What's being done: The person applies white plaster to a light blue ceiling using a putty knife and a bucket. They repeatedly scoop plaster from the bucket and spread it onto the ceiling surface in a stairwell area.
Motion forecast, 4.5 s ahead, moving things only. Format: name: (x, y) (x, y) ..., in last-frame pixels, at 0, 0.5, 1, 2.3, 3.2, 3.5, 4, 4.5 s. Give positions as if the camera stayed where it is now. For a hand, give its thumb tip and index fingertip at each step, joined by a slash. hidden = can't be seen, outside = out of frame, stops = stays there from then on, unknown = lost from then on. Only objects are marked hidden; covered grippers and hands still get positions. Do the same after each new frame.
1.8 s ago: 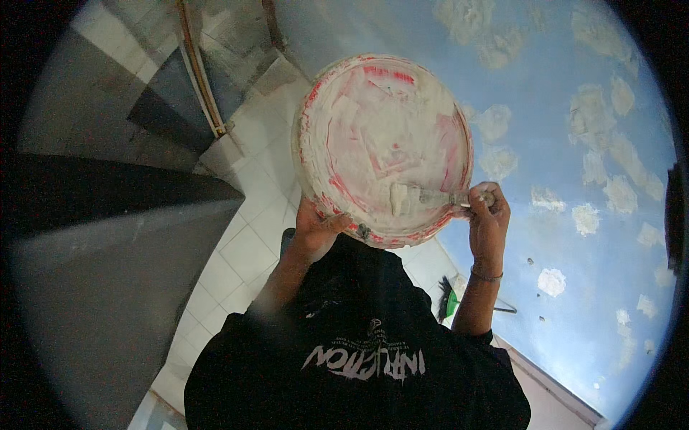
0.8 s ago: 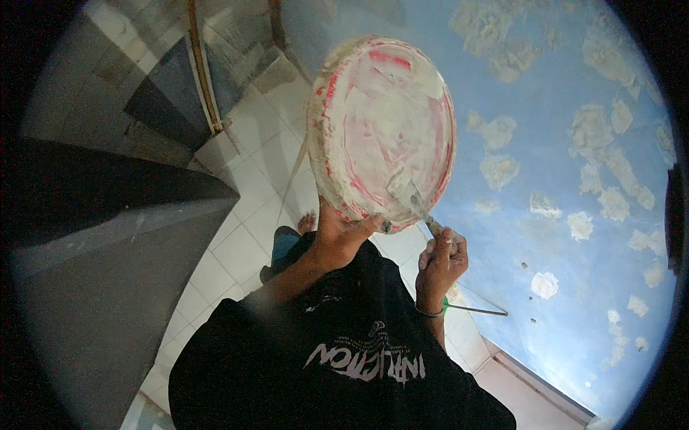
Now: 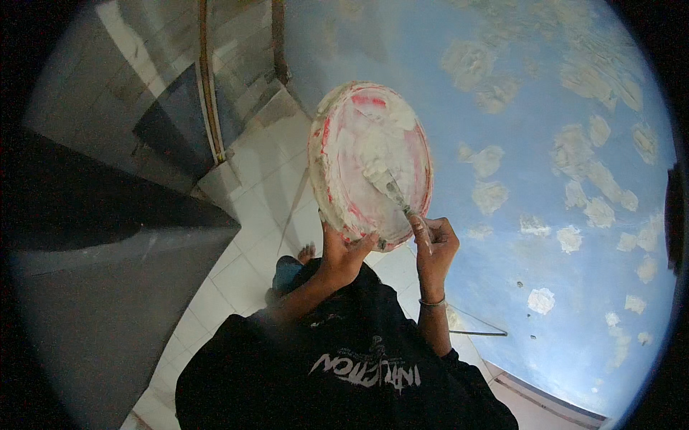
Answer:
plaster-covered red bucket lid: (371, 167) (379, 170) (384, 184) (390, 267) (369, 129) (369, 126) (382, 134) (383, 139)
metal putty knife: (403, 204) (395, 184) (459, 186) (524, 324) (625, 180) (634, 189) (611, 191) (625, 182)
left hand: (373, 235)/(345, 198) (375, 247)/(354, 208) (365, 248)/(348, 207) (347, 267)/(354, 245) (336, 134)/(333, 119) (338, 129)/(335, 112) (348, 128)/(349, 113) (347, 133)/(353, 117)
right hand: (416, 218)/(423, 223) (397, 208)/(406, 195) (451, 208)/(466, 199) (518, 343)/(535, 342) (634, 209)/(635, 207) (638, 216)/(641, 214) (601, 211)/(604, 204) (610, 188)/(623, 196)

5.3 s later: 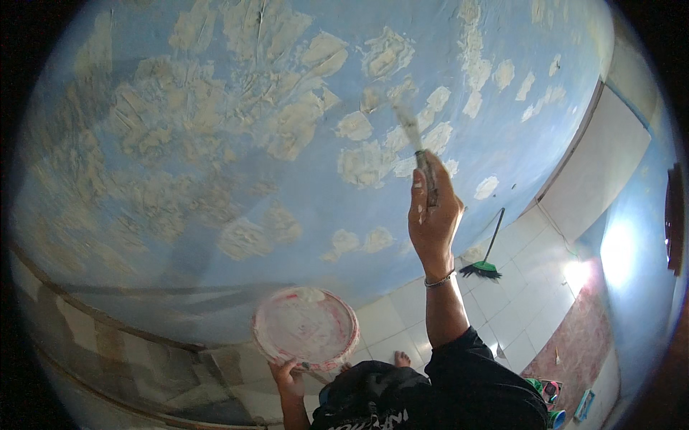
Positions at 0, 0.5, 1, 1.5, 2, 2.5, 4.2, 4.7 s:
metal putty knife: (417, 147) (425, 125) (394, 134) (352, 148) (375, 176) (362, 155) (356, 198) (373, 169)
right hand: (415, 178)/(425, 155) (415, 155)/(424, 142) (390, 164)/(402, 142) (349, 187)/(358, 165) (375, 191)/(386, 168) (362, 191)/(373, 166) (361, 211)/(366, 188) (370, 192)/(380, 174)

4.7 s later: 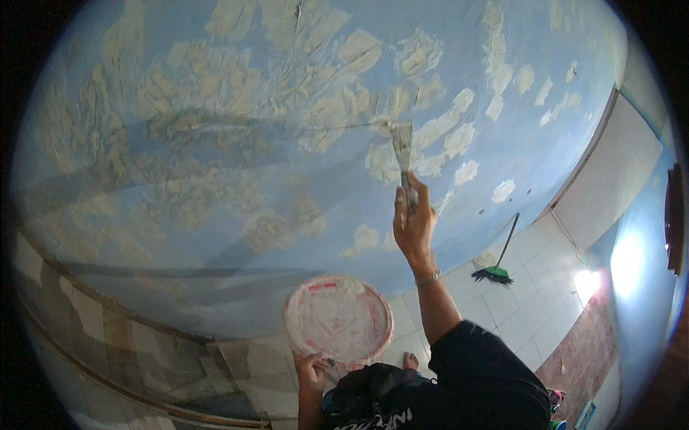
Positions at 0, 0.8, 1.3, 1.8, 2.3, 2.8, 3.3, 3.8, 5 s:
plaster-covered red bucket lid: (338, 321) (341, 321) (332, 328) (312, 328) (292, 330) (297, 337) (296, 341) (288, 344) (281, 347)
metal putty knife: (405, 166) (441, 180) (457, 223) (488, 114) (403, 142) (347, 154) (330, 159) (303, 142) (324, 152)
left hand: (317, 353)/(304, 339) (319, 353)/(304, 334) (308, 364)/(295, 351) (291, 362)/(279, 359) (269, 362)/(274, 358) (275, 375)/(277, 373) (276, 378)/(279, 378) (271, 382)/(271, 381) (268, 387)/(271, 389)
right hand: (401, 187)/(411, 170) (450, 213)/(450, 188) (463, 223)/(462, 212) (489, 134)/(502, 120) (405, 161)/(419, 146) (345, 178)/(358, 160) (329, 176)/(340, 160) (282, 168)/(283, 149) (310, 167)/(314, 157)

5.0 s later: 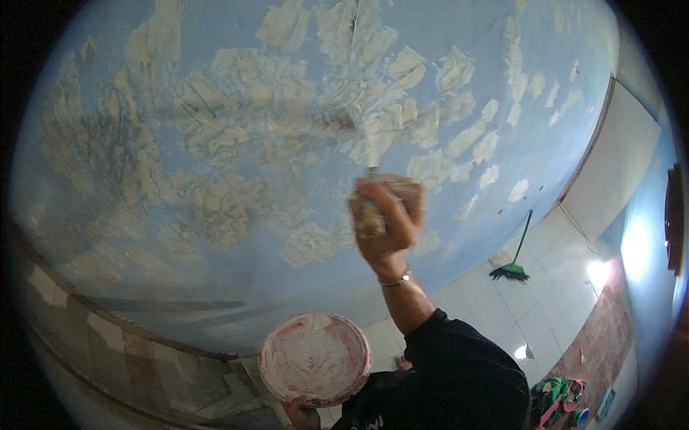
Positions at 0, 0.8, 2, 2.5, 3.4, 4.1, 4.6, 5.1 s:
metal putty knife: (372, 169) (344, 171) (399, 139) (426, 156) (420, 164) (401, 169) (443, 139) (400, 132)
left hand: (303, 400)/(306, 402) (302, 395)/(295, 389) (300, 399)/(286, 384) (296, 397)/(285, 383) (299, 396)/(284, 381) (295, 393)/(286, 382) (297, 391)/(293, 384) (300, 389)/(288, 373)
right hand: (358, 184)/(365, 174) (336, 199)/(341, 185) (393, 165)/(402, 143) (419, 180)/(425, 159) (418, 185)/(421, 168) (399, 190)/(401, 174) (439, 161)/(443, 146) (395, 163)/(403, 144)

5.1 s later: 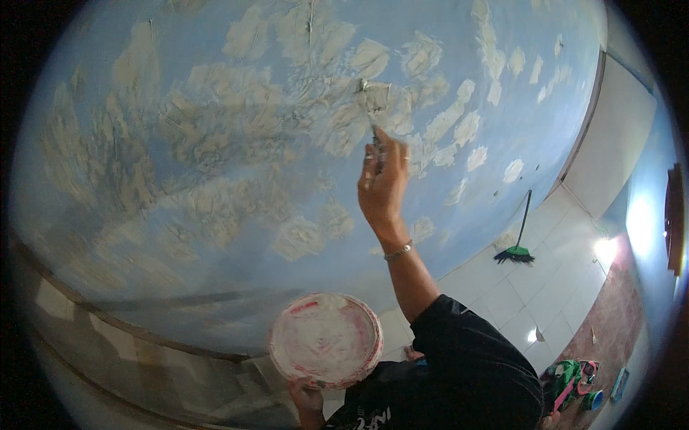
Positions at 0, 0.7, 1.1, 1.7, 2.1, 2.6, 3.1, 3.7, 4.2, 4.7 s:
plaster-covered red bucket lid: (325, 341) (326, 339) (327, 338) (334, 333) (343, 332) (348, 347) (346, 345) (348, 351) (345, 360) (331, 352)
metal putty knife: (377, 124) (388, 158) (382, 175) (420, 147) (421, 246) (429, 355) (456, 357) (461, 421) (401, 407) (407, 382)
left hand: (307, 381)/(296, 365) (303, 379)/(298, 375) (304, 375)/(300, 368) (311, 372)/(299, 352) (314, 371)/(305, 350) (309, 385)/(309, 355) (299, 376)/(305, 344) (291, 364)/(306, 341) (289, 362)/(310, 340) (294, 366)/(308, 341)
right hand: (375, 154)/(380, 135) (386, 174)/(388, 157) (382, 188)/(385, 170) (419, 173)/(420, 158) (436, 262)/(423, 249) (455, 365)/(428, 355) (469, 371)/(447, 354) (457, 429)/(458, 414) (407, 412)/(412, 420) (417, 398)/(416, 389)

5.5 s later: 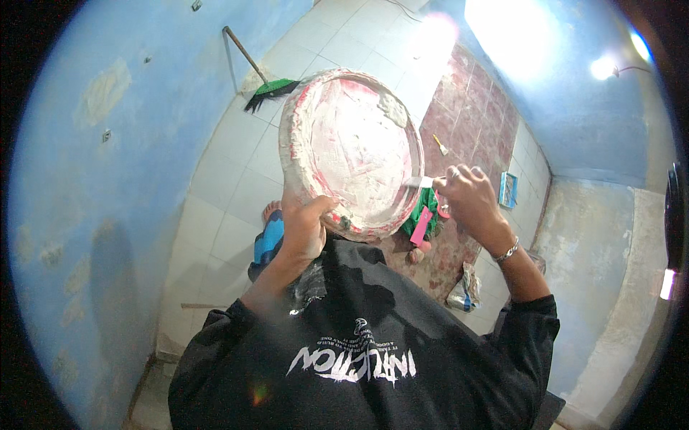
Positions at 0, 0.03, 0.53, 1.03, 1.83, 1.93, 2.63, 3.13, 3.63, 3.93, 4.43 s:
plaster-covered red bucket lid: (352, 155) (352, 154) (335, 155) (330, 155) (329, 150) (326, 150) (330, 153) stops
metal putty knife: (428, 183) (427, 187) (378, 218) (358, 209) (393, 199) (388, 202) (390, 208) (382, 211) (368, 201) (388, 215) (384, 215)
left hand: (332, 200)/(318, 165) (332, 200)/(319, 164) (333, 181)/(319, 156) (333, 185)/(317, 166) (258, 167)/(270, 145) (257, 164)/(270, 143) (258, 163)/(276, 137) (264, 172)/(278, 139) (265, 172)/(275, 140) (273, 181)/(278, 145) (266, 177)/(274, 144)
right hand: (447, 192)/(441, 185) (445, 196)/(439, 189) (399, 231)/(404, 221) (384, 215)/(377, 206) (413, 205)/(406, 194) (419, 214)/(405, 199) (415, 227)/(397, 210) (410, 231)/(392, 213) (400, 215)/(392, 198) (413, 229)/(412, 211) (409, 230)/(408, 214)

